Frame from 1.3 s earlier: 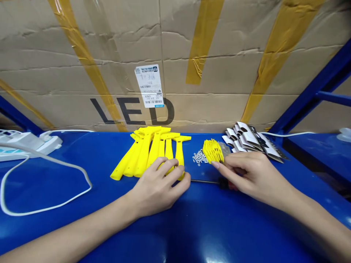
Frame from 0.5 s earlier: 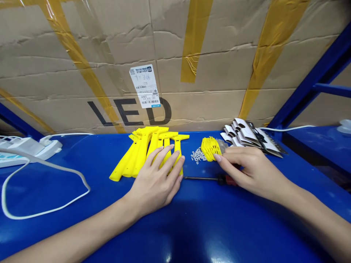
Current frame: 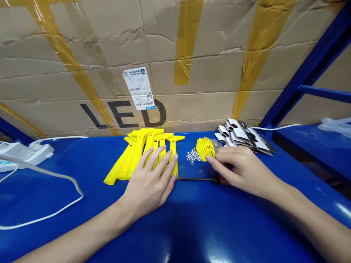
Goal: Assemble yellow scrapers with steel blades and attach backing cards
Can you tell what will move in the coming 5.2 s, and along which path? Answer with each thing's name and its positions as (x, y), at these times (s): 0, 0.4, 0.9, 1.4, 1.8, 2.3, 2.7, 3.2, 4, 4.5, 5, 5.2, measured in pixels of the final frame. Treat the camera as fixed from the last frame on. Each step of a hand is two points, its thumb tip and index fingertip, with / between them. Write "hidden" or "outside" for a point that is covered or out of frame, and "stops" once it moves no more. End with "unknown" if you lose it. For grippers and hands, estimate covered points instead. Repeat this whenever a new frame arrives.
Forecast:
yellow scraper handle: (137, 153) (137, 153) (137, 153) (137, 153) (137, 157) (142, 160) (127, 152) (186, 138) (179, 149) (180, 152) (177, 149) (175, 151)
steel scraper blade: hidden hidden hidden hidden hidden hidden hidden hidden hidden (220, 149) (212, 138) (209, 136)
left hand: (175, 176)/(177, 158) (176, 176)/(178, 158) (176, 178)/(177, 161) (168, 160)/(168, 153) (136, 143)/(136, 144) (140, 146)/(134, 148) (133, 137)/(123, 144) (193, 139)/(179, 140) (181, 151)/(180, 149) (184, 155)/(182, 151) (175, 152)/(179, 145) (174, 154)/(177, 148)
right hand: (208, 160)/(224, 176) (209, 161)/(215, 169) (209, 166)/(208, 170) (211, 156)/(217, 166) (199, 156)/(191, 152) (157, 135)/(167, 147) (171, 130)/(182, 147) (234, 136)/(229, 124) (220, 152)/(221, 151) (225, 152)/(220, 148) (217, 142)/(216, 135) (212, 142)/(213, 138)

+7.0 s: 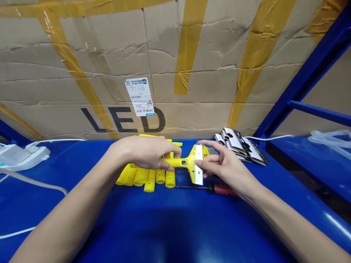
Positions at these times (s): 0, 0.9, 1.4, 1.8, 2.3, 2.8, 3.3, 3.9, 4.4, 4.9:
yellow scraper handle: (174, 162) (170, 156) (170, 156) (169, 157) (169, 156) (167, 154) (165, 153) (165, 153) (167, 156) (169, 158)
steel scraper blade: (199, 164) (192, 155) (191, 155) (191, 156) (195, 170) (195, 170) (194, 169) (195, 166) (203, 153) (198, 154)
yellow clamp plate: hidden (207, 155) (212, 148) (208, 149) (215, 139) (222, 157) (205, 162) (208, 158) (222, 163) (219, 158)
left hand: (172, 169)/(177, 158) (169, 161)/(174, 149) (168, 162)/(175, 149) (169, 162)/(174, 151) (167, 162)/(175, 149) (164, 159)/(169, 148) (162, 158)/(167, 150) (163, 158)/(169, 146) (164, 160)/(168, 152) (167, 162)/(170, 154)
right hand: (193, 160)/(196, 144) (212, 159)/(208, 154) (214, 153)/(213, 145) (209, 149)/(214, 145) (213, 148)/(221, 145) (207, 154)/(209, 151) (194, 171)/(203, 176) (194, 165)/(205, 174) (202, 152)/(212, 161) (197, 155)/(201, 149)

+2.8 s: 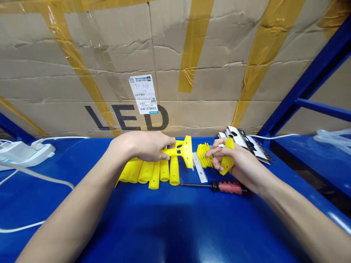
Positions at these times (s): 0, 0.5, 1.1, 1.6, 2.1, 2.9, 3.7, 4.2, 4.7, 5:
yellow scraper handle: (171, 152) (170, 151) (170, 151) (171, 154) (174, 156) (177, 156) (179, 159) stops
steel scraper blade: (200, 167) (198, 167) (200, 164) (210, 151) (204, 152) (202, 156) (204, 157) (202, 158) (202, 146) (208, 161)
yellow clamp plate: (228, 156) (209, 161) (212, 157) (228, 161) (225, 156) (223, 153) (223, 153) (219, 156) (203, 161) (201, 161)
left hand: (168, 157)/(174, 147) (167, 156)/(171, 148) (168, 156)/(173, 144) (169, 158)/(172, 150) (172, 160)/(175, 152) (175, 162)/(179, 153) (177, 166)/(178, 160) (175, 166)/(179, 156) (176, 166)/(180, 158) (178, 168)/(180, 161)
right hand: (212, 153)/(214, 150) (198, 169)/(207, 174) (198, 163)/(210, 172) (207, 150)/(218, 159) (203, 153)/(206, 147) (198, 155)/(205, 160) (205, 147)/(206, 143) (214, 148)/(210, 138) (202, 158)/(208, 152) (199, 156)/(200, 151)

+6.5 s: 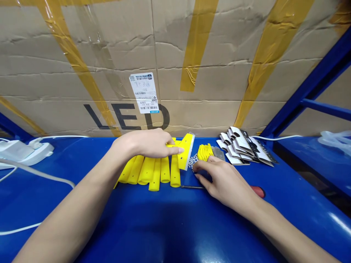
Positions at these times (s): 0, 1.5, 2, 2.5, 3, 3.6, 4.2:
yellow scraper handle: (172, 148) (179, 160) (178, 159) (177, 160) (157, 145) (168, 155) (174, 153)
steel scraper blade: (190, 152) (198, 180) (196, 173) (194, 172) (173, 152) (184, 169) (193, 168)
yellow clamp plate: (185, 151) (192, 174) (190, 169) (188, 171) (168, 151) (178, 165) (187, 165)
left hand: (186, 150)/(166, 154) (196, 169)/(168, 165) (194, 164)/(167, 165) (191, 167)/(165, 166) (168, 151)/(147, 151) (181, 163)/(156, 161) (189, 160)/(164, 161)
right hand: (199, 173)/(194, 173) (204, 170)/(199, 170) (204, 169)/(194, 165) (205, 168)/(193, 162) (193, 165)/(188, 166) (193, 154)/(191, 156) (202, 162)/(190, 155)

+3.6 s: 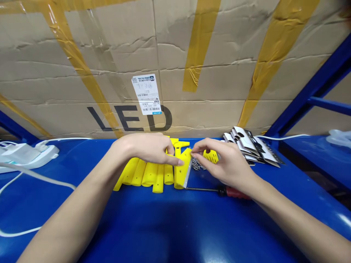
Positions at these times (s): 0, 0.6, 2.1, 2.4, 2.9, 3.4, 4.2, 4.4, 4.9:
yellow scraper handle: (172, 157) (178, 155) (174, 153) (176, 154) (179, 155) (176, 152) (193, 150) (190, 154) (183, 158)
steel scraper blade: (188, 171) (198, 170) (192, 163) (193, 164) (198, 158) (195, 154) (214, 155) (212, 158) (203, 150)
yellow clamp plate: (183, 167) (191, 167) (187, 161) (188, 162) (192, 161) (189, 159) (207, 154) (206, 157) (209, 152)
left hand: (186, 165)/(160, 163) (194, 162)/(168, 163) (188, 160)/(166, 162) (190, 161)/(166, 163) (193, 159)/(172, 163) (190, 157)/(169, 162) (185, 159)/(211, 158) (182, 163)/(208, 166) (196, 162)/(202, 153)
right hand: (197, 155)/(195, 157) (206, 163)/(195, 157) (207, 173)/(203, 176) (207, 172)/(202, 173) (198, 170)/(196, 172) (202, 168)/(195, 166) (207, 151)/(208, 156) (206, 155)/(206, 157) (214, 140)/(212, 152)

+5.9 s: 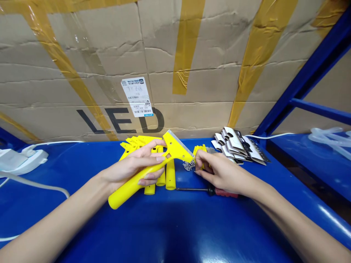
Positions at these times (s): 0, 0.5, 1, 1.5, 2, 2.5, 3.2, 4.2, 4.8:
yellow scraper handle: (145, 174) (148, 182) (141, 175) (143, 175) (145, 179) (152, 191) (153, 193) (153, 195) (150, 194)
steel scraper blade: (180, 143) (185, 148) (174, 138) (174, 140) (179, 146) (188, 151) (187, 150) (191, 155) (190, 155)
yellow clamp plate: (178, 148) (181, 153) (172, 142) (172, 145) (176, 149) (186, 160) (185, 162) (188, 165) (187, 159)
small silver screw: (195, 169) (187, 162) (178, 149) (177, 151) (182, 157) (190, 169) (190, 170) (193, 174) (193, 169)
small silver screw: hidden hidden hidden hidden (192, 174) (186, 156) (185, 157) (187, 160) (182, 156)
left hand: (167, 158)/(168, 150) (174, 165)/(172, 155) (165, 153)/(164, 144) (166, 154)/(165, 145) (169, 159)/(168, 150) (180, 170)/(179, 158) (181, 173)/(180, 161) (181, 176)/(180, 162) (178, 170)/(177, 156)
right hand: (199, 169)/(201, 169) (191, 161)/(199, 162) (191, 161)/(193, 162) (193, 172)/(188, 175) (197, 177)/(189, 179) (188, 158)/(190, 152) (187, 159)/(188, 150) (186, 163)/(190, 151) (201, 151)/(208, 154)

